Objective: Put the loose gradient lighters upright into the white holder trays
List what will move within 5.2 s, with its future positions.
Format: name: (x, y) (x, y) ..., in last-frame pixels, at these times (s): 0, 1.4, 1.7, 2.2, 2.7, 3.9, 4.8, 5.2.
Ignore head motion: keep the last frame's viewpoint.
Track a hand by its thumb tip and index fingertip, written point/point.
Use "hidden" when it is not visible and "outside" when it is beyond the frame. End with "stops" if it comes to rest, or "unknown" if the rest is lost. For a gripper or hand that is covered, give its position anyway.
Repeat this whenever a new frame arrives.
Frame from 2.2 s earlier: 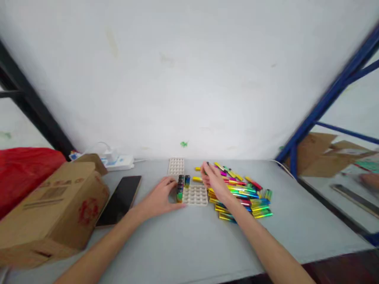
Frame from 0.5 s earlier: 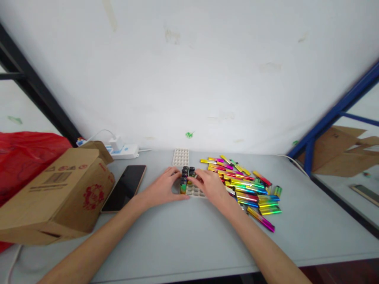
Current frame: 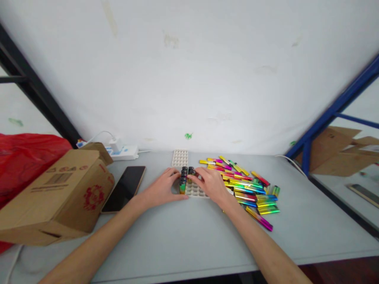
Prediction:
magenta-gold gradient lighter: (260, 219) (260, 219) (260, 219) (260, 219) (261, 220) (212, 178) (194, 178) (191, 181)
right hand: (188, 178)/(193, 178) (194, 173)/(200, 179) (189, 177)/(196, 177) (199, 181)/(207, 182) (268, 233)/(265, 222) (209, 166)/(210, 183) (191, 178)/(195, 178) (188, 182)/(193, 179)

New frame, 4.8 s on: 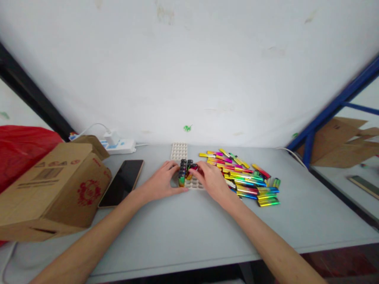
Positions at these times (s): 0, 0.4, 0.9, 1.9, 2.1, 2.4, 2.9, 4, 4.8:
silver-gold gradient lighter: hidden hidden (227, 175) (213, 167) (212, 163) (212, 164) (200, 169) (189, 177) (189, 177)
right hand: (190, 171)/(194, 171) (187, 174)/(192, 171) (222, 181)/(223, 179) (212, 154)/(209, 163) (208, 157)/(214, 170) (207, 162)/(215, 174) (201, 167)/(204, 174) (223, 160)/(221, 160) (219, 161)/(217, 161)

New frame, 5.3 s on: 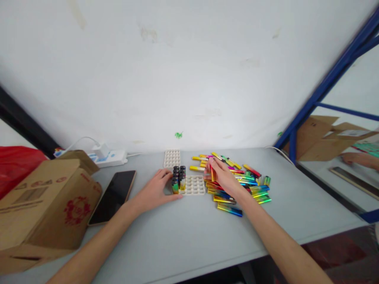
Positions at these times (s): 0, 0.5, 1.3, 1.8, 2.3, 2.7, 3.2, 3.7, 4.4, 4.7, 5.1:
red-gold gradient lighter: (213, 172) (209, 173) (188, 192) (183, 189) (179, 188) stops
silver-gold gradient lighter: hidden hidden hidden hidden hidden hidden (220, 154) (214, 160) (207, 170) (205, 168) (194, 173)
right hand: (210, 159)/(207, 167) (205, 162)/(211, 178) (186, 187)/(190, 191) (180, 191)/(185, 190) (218, 163)/(216, 160) (220, 157)/(219, 156) (222, 156)/(221, 154) (214, 152)/(213, 159) (205, 161)/(210, 177) (204, 158)/(200, 173) (194, 168)/(194, 167)

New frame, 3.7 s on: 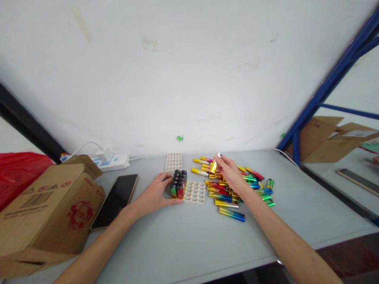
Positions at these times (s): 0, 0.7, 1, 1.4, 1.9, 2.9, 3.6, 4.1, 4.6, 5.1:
silver-gold gradient lighter: (216, 163) (209, 173) (206, 171) (195, 177) (190, 176) stops
green-gold gradient lighter: hidden (228, 164) (228, 164) (228, 164) (228, 164) (225, 162) (222, 151) (215, 166) (212, 170) (210, 174)
right hand: (215, 156)/(214, 162) (206, 165)/(212, 180) (205, 162)/(201, 176) (196, 171)/(195, 170) (190, 179)/(189, 172) (228, 163)/(226, 165) (226, 153)/(225, 154) (209, 164)/(210, 167) unknown

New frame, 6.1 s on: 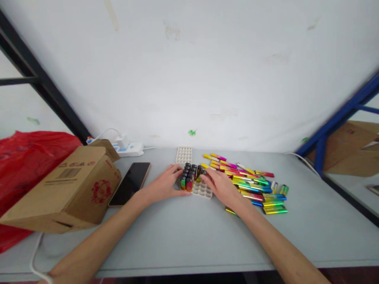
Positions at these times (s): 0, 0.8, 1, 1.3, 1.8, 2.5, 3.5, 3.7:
blue-gold gradient lighter: hidden hidden hidden (262, 187) (245, 158) (217, 170) (216, 168) (206, 172)
right hand: (201, 177)/(203, 179) (224, 167)/(223, 170) (257, 177)/(255, 177) (259, 188)/(253, 183) (243, 159)/(241, 157) (215, 163)/(219, 176) (217, 158)/(209, 168) (204, 172)/(205, 172)

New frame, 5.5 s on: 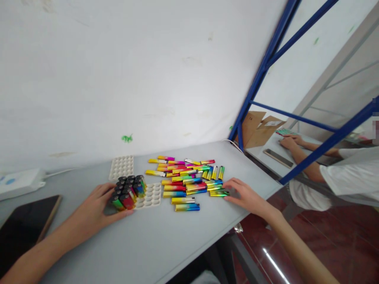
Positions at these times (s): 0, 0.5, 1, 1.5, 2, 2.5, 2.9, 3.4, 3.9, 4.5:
green-gold gradient lighter: (219, 193) (225, 186) (178, 160) (169, 171) (164, 177) (150, 186) (147, 194) (143, 195) stops
green-gold gradient lighter: (221, 172) (221, 172) (221, 172) (221, 172) (221, 172) (221, 172) (221, 172) (221, 172) (221, 171) (201, 163)
right hand: (225, 196)/(222, 190) (231, 190)/(231, 186) (171, 159)/(174, 164) (160, 168)/(168, 177) (154, 174)/(164, 184) (143, 187)/(145, 187) (141, 192)/(151, 194) (144, 187)/(156, 189) (222, 170)/(223, 163) (198, 163)/(198, 162)

